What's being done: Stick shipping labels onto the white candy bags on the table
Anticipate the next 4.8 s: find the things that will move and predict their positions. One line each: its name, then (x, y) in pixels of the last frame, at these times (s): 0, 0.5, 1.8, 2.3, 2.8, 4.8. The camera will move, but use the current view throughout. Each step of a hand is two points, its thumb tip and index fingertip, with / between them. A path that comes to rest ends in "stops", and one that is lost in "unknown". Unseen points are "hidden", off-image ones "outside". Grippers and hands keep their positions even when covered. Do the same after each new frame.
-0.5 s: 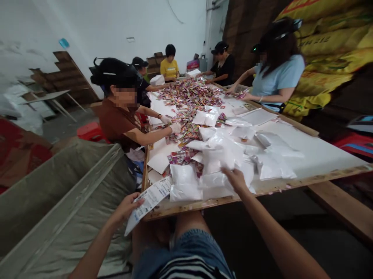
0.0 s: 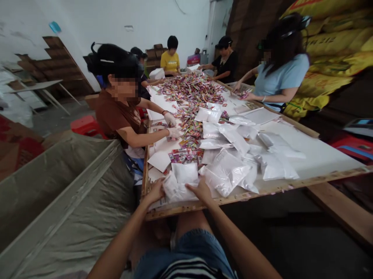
strip of shipping labels: (163, 197) (172, 193) (168, 184) (161, 191) (166, 220) (156, 209)
white candy bag: (182, 183) (210, 174) (207, 174) stops
right hand: (188, 184)/(196, 176) (214, 176)/(220, 181) (177, 175)/(174, 182) (166, 192)/(168, 192) unknown

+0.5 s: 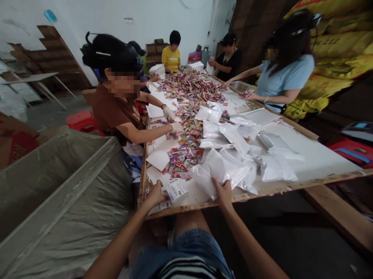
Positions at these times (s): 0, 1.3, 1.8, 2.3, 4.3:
strip of shipping labels: (171, 192) (167, 184) (159, 190) (164, 221) (154, 209)
left hand: (169, 198)/(167, 188) (168, 190)/(168, 184) (153, 183)/(154, 184) (151, 227)/(157, 215) (152, 200)/(160, 196)
right hand: (214, 176)/(220, 181) (176, 174)/(173, 182) (165, 192)/(167, 191) unknown

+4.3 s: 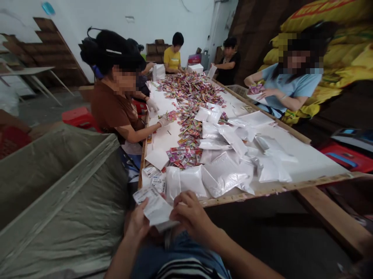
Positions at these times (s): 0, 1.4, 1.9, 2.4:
strip of shipping labels: (154, 208) (153, 210) (169, 204) hidden
white candy bag: (223, 173) (222, 180) (214, 187) (214, 187)
left hand: (152, 199)/(159, 195) (154, 202)/(152, 198) (174, 217)/(170, 209) unknown
right hand: (177, 214)/(174, 219) (235, 168)/(241, 173) (191, 206)/(188, 195) (219, 167)/(219, 170)

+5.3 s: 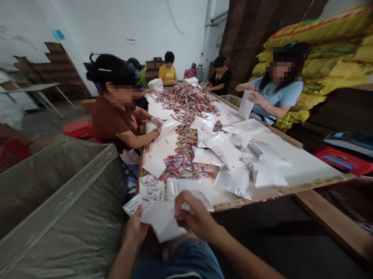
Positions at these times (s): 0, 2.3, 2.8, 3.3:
strip of shipping labels: (156, 217) (158, 227) (156, 250) (132, 243)
right hand: (180, 208)/(180, 214) (169, 219)/(166, 198) (163, 236)/(160, 231) (176, 200)/(178, 192)

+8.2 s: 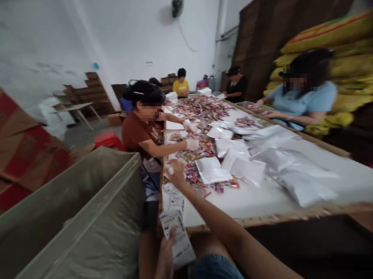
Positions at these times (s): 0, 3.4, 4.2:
strip of shipping labels: (178, 239) (176, 214) (169, 234)
white candy bag: hidden (240, 197) (251, 196)
left hand: (176, 229)/(178, 226) (177, 209)/(174, 207) (167, 224)/(162, 219)
right hand: (165, 171)/(168, 167) (252, 201)/(240, 183) (206, 214)/(200, 194)

